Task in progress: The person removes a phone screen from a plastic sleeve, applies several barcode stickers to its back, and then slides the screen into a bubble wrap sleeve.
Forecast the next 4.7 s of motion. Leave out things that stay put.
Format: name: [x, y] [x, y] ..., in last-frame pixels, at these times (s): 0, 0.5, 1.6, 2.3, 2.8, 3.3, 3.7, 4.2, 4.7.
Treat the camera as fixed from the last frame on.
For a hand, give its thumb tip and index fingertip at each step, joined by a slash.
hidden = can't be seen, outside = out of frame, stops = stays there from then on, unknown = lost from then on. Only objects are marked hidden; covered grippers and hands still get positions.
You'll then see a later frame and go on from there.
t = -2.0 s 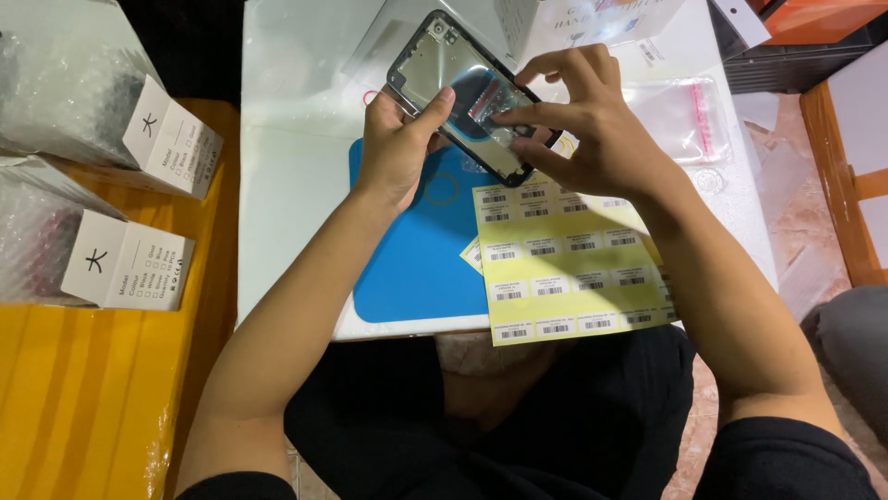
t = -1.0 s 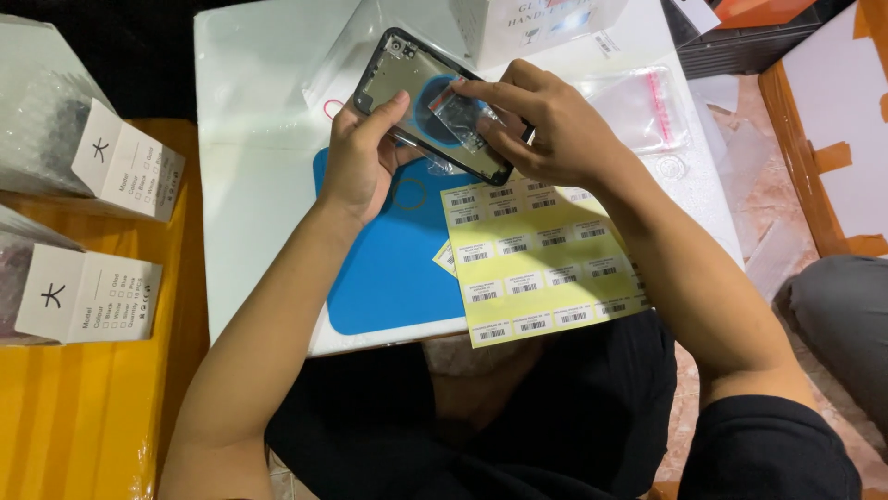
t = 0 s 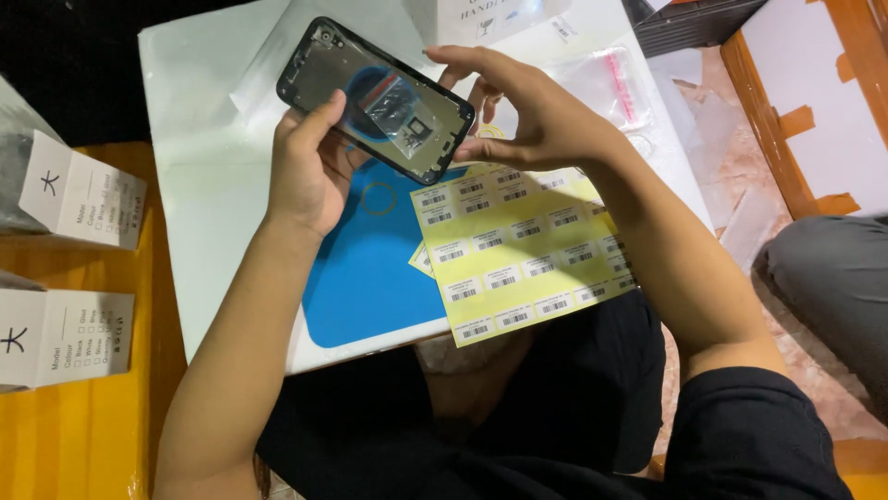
black phone housing in clear plastic sleeve: [376, 100] [365, 80] [392, 88] [400, 91] [402, 90] [403, 90] stops
left hand: [342, 97]/[351, 81] [403, 124]/[407, 117] [420, 146]/[437, 142] [390, 123]/[341, 73] [417, 166]/[415, 129] [414, 164]/[415, 167] [428, 191]/[426, 170] [433, 178]/[428, 175] [425, 180]/[422, 211]
right hand: [457, 159]/[435, 56] [439, 137]/[420, 67] [456, 147]/[438, 121] [450, 137]/[448, 123] [455, 108]/[447, 89] [442, 173]/[435, 163] [462, 188]/[451, 177] [448, 189]/[444, 180] [457, 190]/[448, 174]

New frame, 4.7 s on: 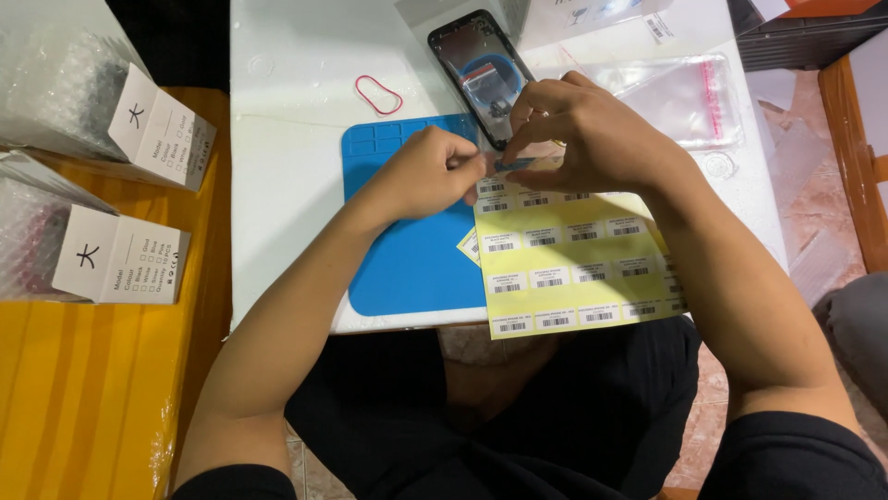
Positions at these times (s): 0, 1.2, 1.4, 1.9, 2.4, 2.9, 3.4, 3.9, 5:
left hand: [484, 166]/[476, 197] [483, 168]/[491, 187] [481, 170]/[487, 187] [485, 166]/[491, 181] [481, 165]/[482, 186] [487, 161]/[497, 179] [481, 149]/[485, 169] [477, 154]/[489, 173] [476, 149]/[473, 170]
right hand: [515, 182]/[509, 164] [504, 187]/[499, 171] [510, 183]/[504, 173] [502, 181]/[498, 168] [515, 179]/[510, 175] [498, 180]/[494, 163] [513, 176]/[511, 171] [490, 171]/[489, 159] [501, 167]/[503, 162]

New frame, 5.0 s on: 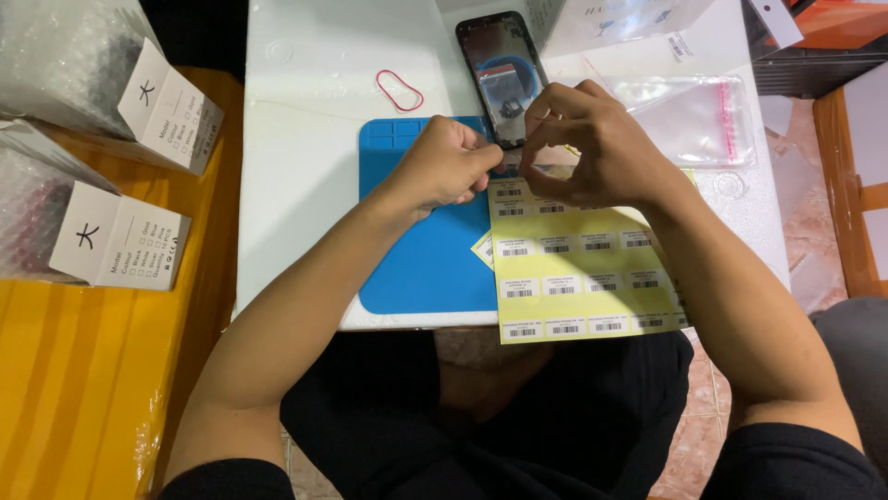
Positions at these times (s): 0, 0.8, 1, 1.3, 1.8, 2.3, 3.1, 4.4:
left hand: [496, 153]/[492, 174] [471, 146]/[456, 174] [467, 128]/[444, 161] [530, 158]/[529, 139] [533, 150]/[537, 128] [531, 129]/[542, 107] [534, 126]/[542, 118] [546, 140]/[553, 124]
right hand: [522, 173]/[525, 168] [704, 24]/[715, 34] [643, 70]/[654, 74] [559, 129]/[569, 124] [552, 115]/[547, 105] [533, 138]/[533, 109] [544, 130]/[535, 112] [540, 137]/[536, 108]

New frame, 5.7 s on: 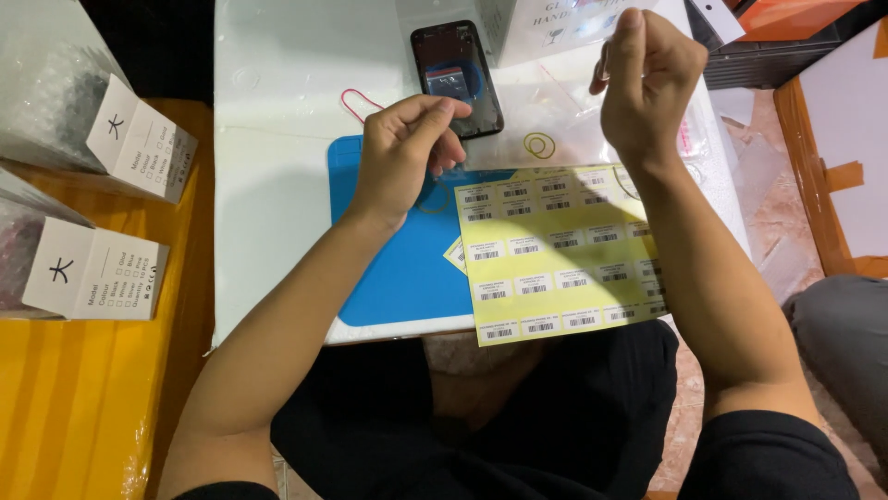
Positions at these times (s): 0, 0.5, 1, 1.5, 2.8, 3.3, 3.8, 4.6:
black phone housing in clear plastic sleeve: [457, 79] [457, 79] [457, 79] [457, 79] [458, 75] [482, 81] [475, 88] [474, 84]
left hand: [451, 105]/[472, 114] [425, 90]/[445, 103] [437, 100]/[456, 116] [410, 100]/[406, 101] [422, 95]/[447, 84] [452, 113]/[451, 72] [453, 112]/[447, 85] [451, 106]/[448, 99]
right hand: [636, 18]/[604, 73] [720, 55]/[731, 60] [770, 91]/[743, 84] [677, 38]/[677, 41] [514, 138]/[492, 93] [534, 89]/[522, 73] [530, 100]/[518, 84] [525, 93]/[522, 85]

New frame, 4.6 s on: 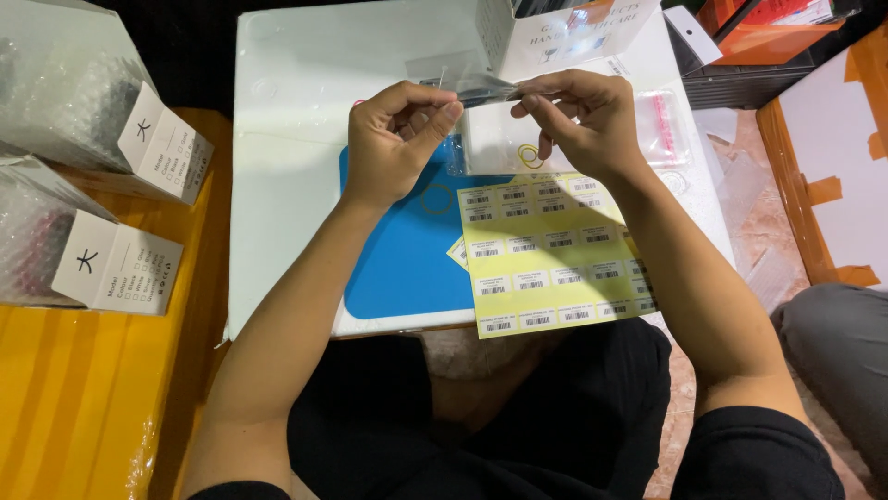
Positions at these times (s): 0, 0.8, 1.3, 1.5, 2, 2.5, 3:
black phone housing in clear plastic sleeve: [479, 93] [475, 89] [475, 92] [477, 94] [470, 59] [488, 250] [464, 295]
left hand: [458, 111]/[456, 106] [456, 111]/[460, 88] [459, 118]/[456, 83] [459, 116]/[457, 92] [461, 117]/[461, 108] [470, 326]/[474, 318] [436, 386]/[454, 367]
right hand: [524, 102]/[522, 95] [524, 94]/[517, 88] [514, 111]/[516, 89] [515, 110]/[513, 102] [526, 100]/[531, 97] [555, 317]/[548, 311] [510, 367]/[507, 361]

